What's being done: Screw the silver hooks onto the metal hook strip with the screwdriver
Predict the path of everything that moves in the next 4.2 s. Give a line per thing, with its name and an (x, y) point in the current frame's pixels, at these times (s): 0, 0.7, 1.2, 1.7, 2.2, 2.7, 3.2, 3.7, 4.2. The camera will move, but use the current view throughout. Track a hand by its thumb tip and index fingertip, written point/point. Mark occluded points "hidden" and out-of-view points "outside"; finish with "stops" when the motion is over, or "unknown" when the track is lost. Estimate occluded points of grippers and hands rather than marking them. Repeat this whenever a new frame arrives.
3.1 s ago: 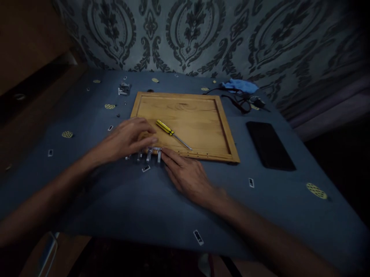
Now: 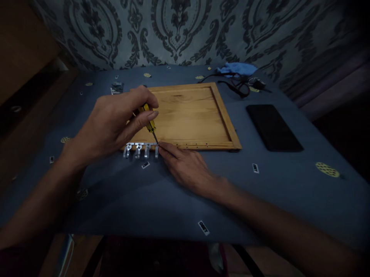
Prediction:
left hand: (157, 113)/(157, 115) (160, 123)/(161, 104) (162, 118)/(155, 112) (166, 122)/(157, 102) (170, 118)/(162, 113) (166, 116)/(165, 104) (166, 118)/(167, 102) (156, 112)/(162, 97) (157, 116)/(162, 101)

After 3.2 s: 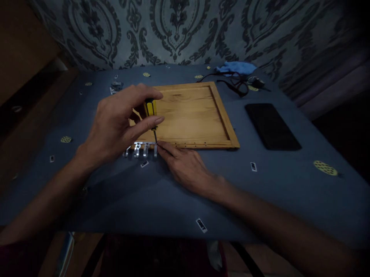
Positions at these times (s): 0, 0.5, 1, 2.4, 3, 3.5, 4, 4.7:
left hand: (163, 117)/(164, 102) (153, 111)/(158, 97) (154, 115)/(159, 100) (155, 118)/(160, 101) (156, 118)/(158, 102) (160, 117)/(162, 104) (160, 117)/(164, 104) (151, 112)/(155, 95)

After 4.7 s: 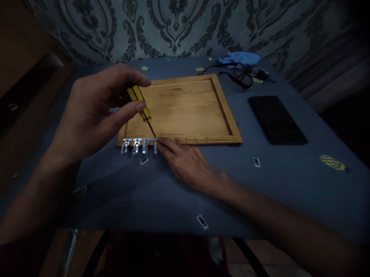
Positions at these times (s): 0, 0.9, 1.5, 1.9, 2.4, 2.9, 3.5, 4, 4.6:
yellow-handled screwdriver: (143, 110) (147, 114) (142, 110) (145, 113) (148, 113) (142, 108) (147, 113) (152, 117) (148, 111)
left hand: (147, 106)/(151, 87) (157, 109)/(158, 95) (153, 104)/(151, 89) (153, 110)/(156, 95) (156, 109)/(163, 96) (149, 99)/(150, 84) (153, 109)/(157, 95) (162, 113)/(165, 101) (152, 108)/(159, 89)

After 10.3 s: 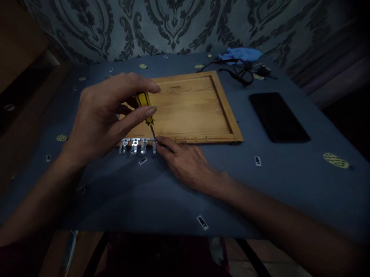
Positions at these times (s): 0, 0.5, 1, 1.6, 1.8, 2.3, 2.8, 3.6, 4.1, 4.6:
yellow-handled screwdriver: (147, 114) (148, 114) (148, 116) (142, 109) (143, 112) (146, 115) (147, 115) (139, 107) (146, 114) (149, 115)
left hand: (156, 111)/(163, 93) (153, 111)/(162, 96) (158, 116)/(168, 97) (152, 113)/(161, 87) (152, 115)/(160, 88) (153, 116)/(164, 94) (156, 115)/(168, 97) (150, 105)/(152, 82) (153, 112)/(157, 91) (154, 113)/(165, 97)

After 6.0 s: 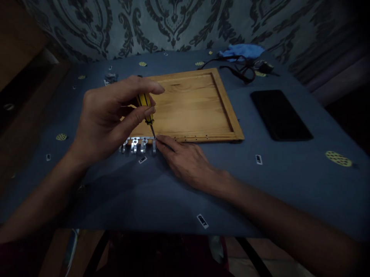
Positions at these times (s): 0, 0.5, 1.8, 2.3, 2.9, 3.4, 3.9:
yellow-handled screwdriver: (148, 113) (141, 108) (147, 115) (143, 110) (147, 115) (146, 113) (144, 111)
left hand: (157, 111)/(170, 93) (153, 105)/(154, 80) (160, 113)/(172, 99) (154, 108)/(165, 93) (158, 112)/(168, 96) (153, 108)/(161, 91) (154, 109)/(166, 92)

